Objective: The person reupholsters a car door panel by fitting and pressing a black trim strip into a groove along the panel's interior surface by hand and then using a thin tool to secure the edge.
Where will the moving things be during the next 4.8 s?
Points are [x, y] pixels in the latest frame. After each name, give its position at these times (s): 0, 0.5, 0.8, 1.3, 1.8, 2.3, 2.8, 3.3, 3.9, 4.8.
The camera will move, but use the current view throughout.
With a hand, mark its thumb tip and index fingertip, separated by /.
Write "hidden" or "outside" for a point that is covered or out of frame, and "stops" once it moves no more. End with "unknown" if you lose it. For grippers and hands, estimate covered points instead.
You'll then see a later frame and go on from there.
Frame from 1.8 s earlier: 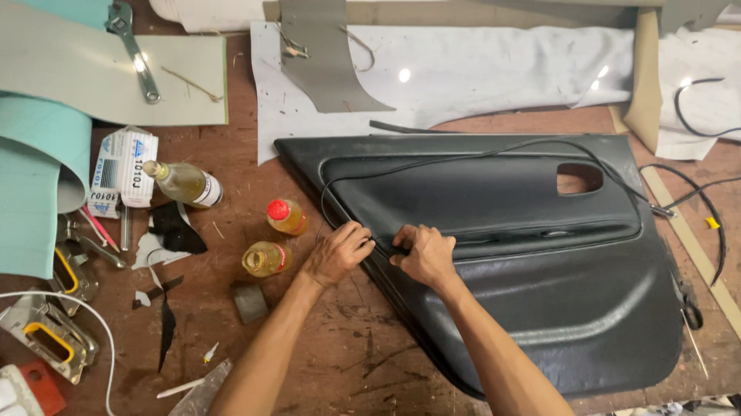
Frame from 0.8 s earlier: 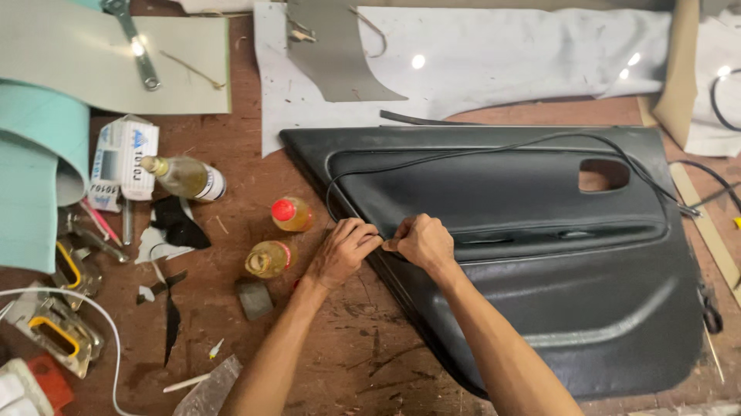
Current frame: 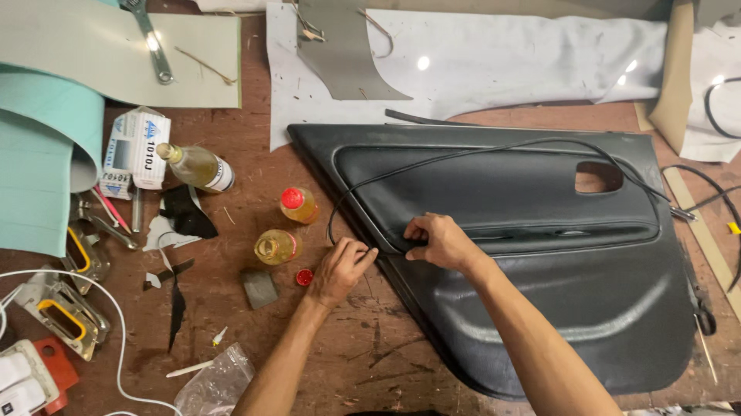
long thin black trim strip: [511, 147] [507, 150] [506, 146] [508, 146] [505, 148] [508, 149] [504, 150] [496, 154] [487, 151] [507, 148]
left hand: [363, 259]/[376, 249] [371, 248]/[383, 236] [374, 239]/[384, 231] [369, 235]/[377, 227] [363, 215]/[362, 213] [365, 206]/[355, 210] [363, 204]/[353, 209] [363, 204]/[352, 208] [359, 201]/[350, 205] [342, 173]/[338, 178]
right hand: [408, 257]/[409, 235] [411, 255]/[407, 239] [410, 254]/[395, 241] [420, 260]/[389, 246] [415, 259]/[386, 246] [412, 261]/[400, 252] [403, 251]/[379, 229] [380, 231]/[377, 227] [378, 231]/[359, 210] [384, 229]/[384, 229]

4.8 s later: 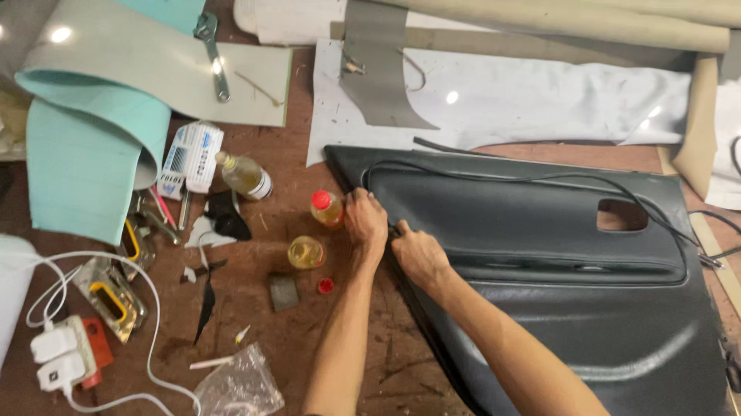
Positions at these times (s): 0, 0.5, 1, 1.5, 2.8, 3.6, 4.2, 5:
long thin black trim strip: [528, 180] [541, 178] [539, 184] [543, 186] [549, 184] [540, 179] [532, 176] [527, 167]
left hand: [371, 192]/[367, 197] [367, 181]/[366, 182] [367, 179]/[365, 179] [374, 177]/[365, 176] [373, 191]/[373, 175] [362, 184]/[366, 175] stops
right hand: [405, 247]/[405, 248] [406, 248]/[403, 238] [405, 249]/[399, 234] [404, 252]/[402, 241] [408, 255]/[408, 253] [407, 251]/[401, 236] [405, 168]/[393, 154] [388, 168]/[382, 162]

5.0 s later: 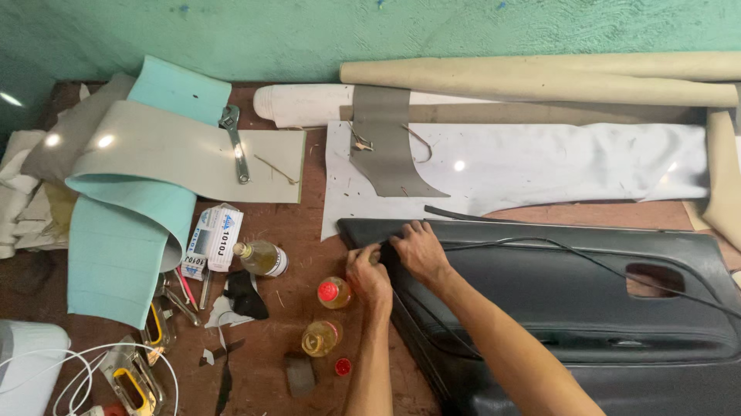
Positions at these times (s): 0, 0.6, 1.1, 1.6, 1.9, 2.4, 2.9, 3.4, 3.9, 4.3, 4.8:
long thin black trim strip: [540, 239] [538, 244] [543, 242] [549, 245] [557, 260] [561, 268] [555, 266] [562, 265] stops
left hand: [373, 263]/[376, 246] [386, 262]/[382, 249] [392, 262]/[389, 241] [394, 265]/[391, 241] [396, 268]/[394, 244] [398, 270]/[398, 246] [397, 272]/[398, 246] [399, 270]/[398, 246] [401, 270]/[400, 245] [402, 270]/[400, 246] [524, 254]/[525, 246]
right hand: [399, 244]/[393, 237] [408, 261]/[393, 240] [412, 258]/[404, 242] [478, 260]/[463, 243] [539, 261]/[526, 250] [549, 264]/[551, 259] [534, 261]/[554, 253] [569, 275]/[553, 259] [562, 280]/[554, 260] [566, 283]/[557, 259] [564, 280]/[555, 265]

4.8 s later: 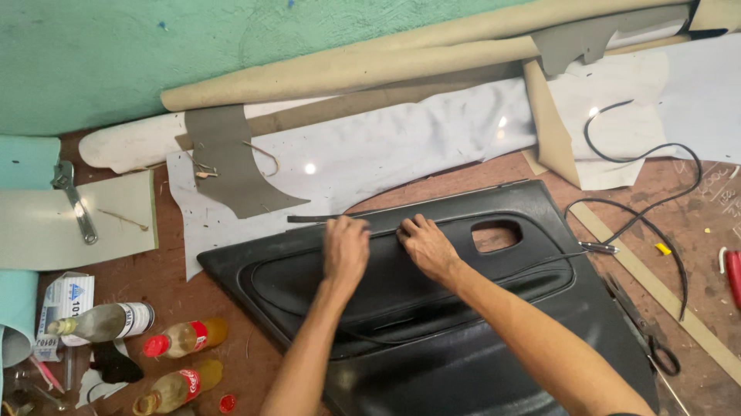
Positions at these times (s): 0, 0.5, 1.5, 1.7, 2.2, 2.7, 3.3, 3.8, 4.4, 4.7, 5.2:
long thin black trim strip: [405, 230] [405, 235] [411, 229] [410, 229] [410, 232] [408, 233] [414, 233] [419, 236] [417, 235] [413, 238] [422, 236]
left hand: [365, 232]/[365, 225] [389, 234]/[388, 227] [391, 231]/[391, 228] [389, 231]/[390, 227] [390, 231]/[390, 229] [392, 233]/[390, 231] [400, 226]/[401, 224] [499, 216]/[494, 208] [491, 219]/[484, 212] [486, 219]/[484, 213] [504, 224]/[508, 221]
right hand: [409, 245]/[402, 232] [408, 246]/[400, 241] [506, 219]/[488, 205] [509, 218]/[491, 205] [505, 213]/[502, 208] [495, 217]/[506, 214] [499, 220]/[516, 214] [509, 218]/[521, 213] [530, 218]/[536, 219] [524, 222]/[540, 221] [520, 224]/[537, 229]

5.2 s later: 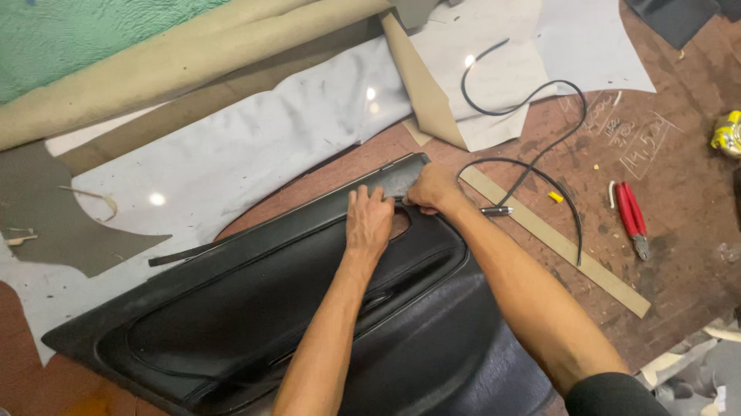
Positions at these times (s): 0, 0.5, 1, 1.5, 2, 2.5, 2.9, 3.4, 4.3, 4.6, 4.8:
long thin black trim strip: [299, 238] [288, 238] [289, 244] [293, 239] [295, 241] [296, 240] [288, 243] [288, 242] [283, 243] [271, 238] [266, 236]
left hand: [382, 208]/[388, 202] [395, 216]/[394, 191] [400, 225]/[394, 209] [408, 229]/[415, 198] [409, 235]/[414, 202] [408, 243]/[417, 207] [412, 251]/[419, 205] [413, 251]/[432, 215] [414, 261]/[414, 231] [420, 269]/[402, 260] [420, 270]/[402, 263]
right hand: [405, 200]/[421, 203] [418, 200]/[418, 198] [444, 221]/[436, 210] [438, 228]/[434, 205] [438, 240]/[433, 211] [460, 255]/[451, 224] [465, 247]/[464, 235] [462, 250]/[460, 242] [452, 247]/[458, 243] [458, 236]/[462, 232] [454, 237]/[459, 235]

